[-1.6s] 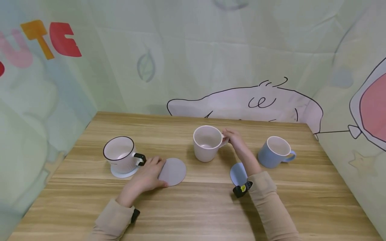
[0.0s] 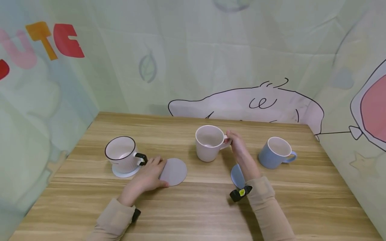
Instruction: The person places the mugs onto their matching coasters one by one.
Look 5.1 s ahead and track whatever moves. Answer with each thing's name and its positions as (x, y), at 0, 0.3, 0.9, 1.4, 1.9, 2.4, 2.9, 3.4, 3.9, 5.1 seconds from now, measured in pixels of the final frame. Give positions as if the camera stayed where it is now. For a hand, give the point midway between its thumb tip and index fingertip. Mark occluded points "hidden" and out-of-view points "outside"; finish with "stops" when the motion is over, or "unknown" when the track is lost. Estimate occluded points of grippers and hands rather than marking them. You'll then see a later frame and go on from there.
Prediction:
plain white mug: (209, 143) (210, 142) (210, 142) (210, 141) (208, 141) (206, 143) (204, 145) (201, 146) (198, 149) (189, 152)
right hand: (219, 134) (219, 133) (221, 134) (221, 134) (220, 134) (218, 136) (217, 137) (214, 138) (211, 140) (203, 142)

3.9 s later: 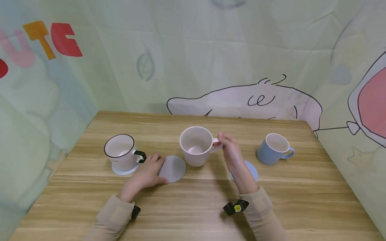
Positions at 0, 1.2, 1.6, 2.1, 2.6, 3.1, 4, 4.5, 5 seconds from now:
plain white mug: (196, 146) (187, 150) (185, 150) (180, 152) (177, 155) (173, 156) stops
right hand: (209, 137) (201, 139) (199, 140) (195, 142) (192, 145) (188, 145) (184, 146) stops

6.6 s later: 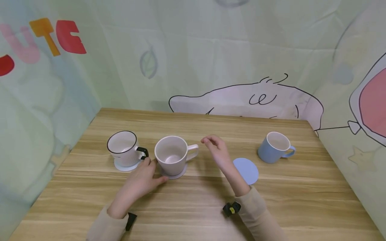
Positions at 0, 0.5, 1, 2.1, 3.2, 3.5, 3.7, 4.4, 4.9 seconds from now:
left hand: (156, 168) (153, 164) (154, 162) (172, 165) (193, 162) (195, 160) (198, 160) (207, 163) (212, 164)
right hand: (196, 139) (204, 137) (208, 140) (215, 146) (231, 150) (235, 149) (238, 148) (253, 146) (261, 145)

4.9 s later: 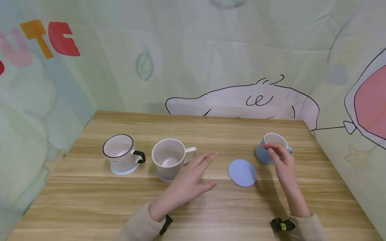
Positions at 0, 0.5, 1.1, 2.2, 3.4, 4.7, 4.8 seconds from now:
left hand: (210, 166) (216, 165) (220, 163) (226, 163) (231, 166) stops
right hand: (259, 147) (264, 145) (269, 145) (279, 142) stops

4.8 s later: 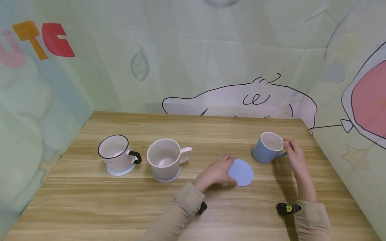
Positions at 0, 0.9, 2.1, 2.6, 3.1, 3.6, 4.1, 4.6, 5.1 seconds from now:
right hand: (276, 140) (274, 143) (274, 147) (275, 147) stops

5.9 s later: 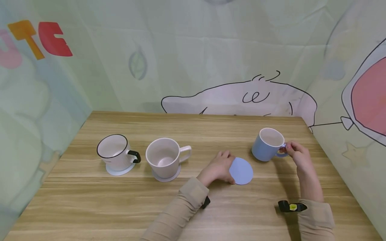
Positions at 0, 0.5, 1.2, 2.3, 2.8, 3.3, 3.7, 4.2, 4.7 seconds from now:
blue mug: (268, 145) (266, 145) (264, 146) (262, 147) (259, 149) (255, 152) (250, 155) (247, 159) (244, 160)
right hand: (276, 146) (275, 146) (271, 145) (269, 144) (266, 147) (261, 147) (258, 149) (254, 152) (251, 153)

